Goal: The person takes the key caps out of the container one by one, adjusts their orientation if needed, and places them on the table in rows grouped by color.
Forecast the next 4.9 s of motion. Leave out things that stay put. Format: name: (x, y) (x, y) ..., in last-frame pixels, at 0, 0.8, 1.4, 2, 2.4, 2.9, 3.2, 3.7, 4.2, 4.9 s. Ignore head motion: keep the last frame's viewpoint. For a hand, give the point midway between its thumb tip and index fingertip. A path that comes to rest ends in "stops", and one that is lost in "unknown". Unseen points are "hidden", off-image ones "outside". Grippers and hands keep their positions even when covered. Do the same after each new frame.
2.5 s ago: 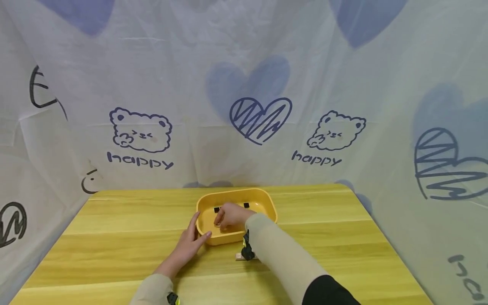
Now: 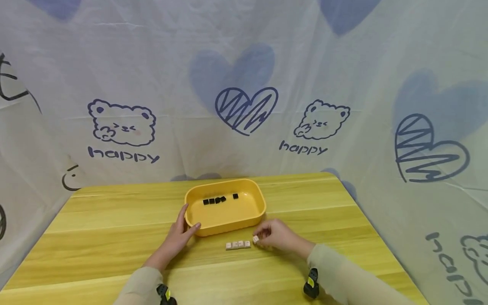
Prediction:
right hand: (253, 236) (252, 240) (251, 240) (251, 225) (241, 207) (234, 196) (234, 193) (231, 194) (232, 201) (231, 201)

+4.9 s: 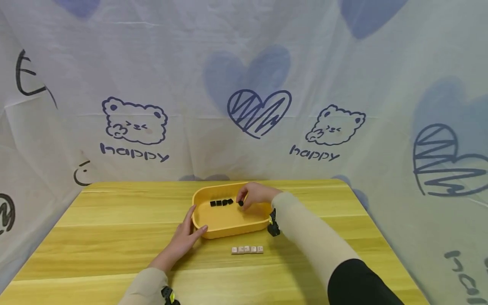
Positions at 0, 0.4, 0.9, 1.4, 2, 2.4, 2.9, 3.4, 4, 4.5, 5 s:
black key cap: (241, 202) (246, 207) (249, 218) (244, 241) (237, 253) (234, 261) stops
right hand: (239, 203) (244, 207) (245, 216) (241, 238) (237, 251) (235, 257) (233, 258) (233, 245) (229, 211) (228, 199) (223, 197)

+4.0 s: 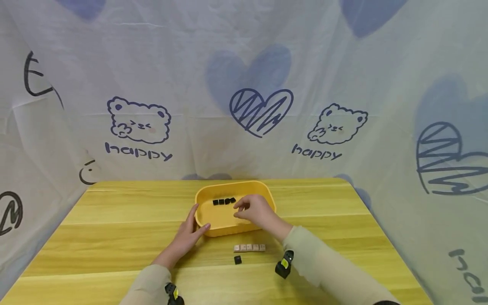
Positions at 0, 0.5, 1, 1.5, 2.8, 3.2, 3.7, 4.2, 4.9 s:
black key cap: (233, 200) (233, 200) hidden hidden (243, 209) (250, 211) (253, 220) (248, 239) (245, 254)
right hand: (232, 210) (231, 198) (225, 196) (223, 201) (241, 208) (247, 210) (250, 218) (246, 235) (244, 250)

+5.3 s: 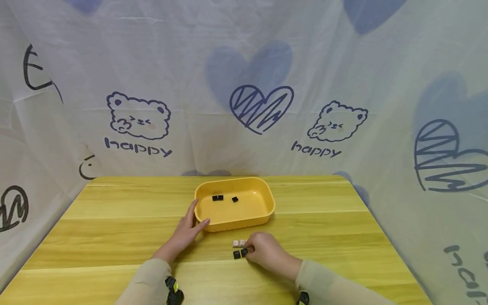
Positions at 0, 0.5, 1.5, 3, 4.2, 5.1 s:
black key cap: (235, 199) (235, 199) (235, 199) (235, 200) (250, 200) (251, 218)
right hand: (244, 247) (241, 250) (237, 213) (233, 199) (246, 201) (247, 217)

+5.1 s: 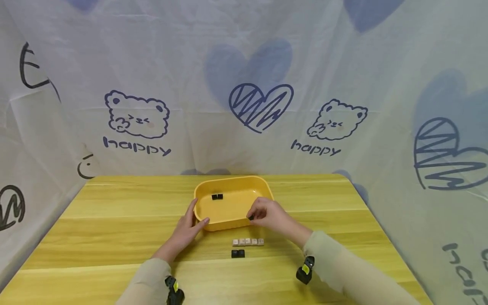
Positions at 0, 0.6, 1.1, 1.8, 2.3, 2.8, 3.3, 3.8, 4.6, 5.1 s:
black key cap: (251, 217) (250, 239) (250, 246) (249, 252) stops
right hand: (247, 216) (247, 236) (249, 244) (247, 248) (247, 248) (246, 247) (240, 223) (228, 204) (220, 197) (217, 198)

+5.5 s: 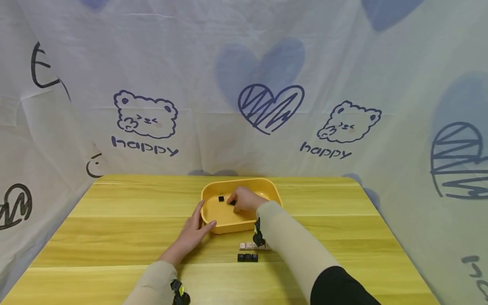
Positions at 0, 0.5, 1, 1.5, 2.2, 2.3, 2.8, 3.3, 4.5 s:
black key cap: (233, 202) (239, 205) (244, 202) (255, 205) (266, 218) (267, 222) (268, 240) (264, 252) (261, 257)
right hand: (229, 204) (236, 207) (243, 203) (253, 204) (264, 216) (264, 219) (265, 237) (262, 249) (259, 254)

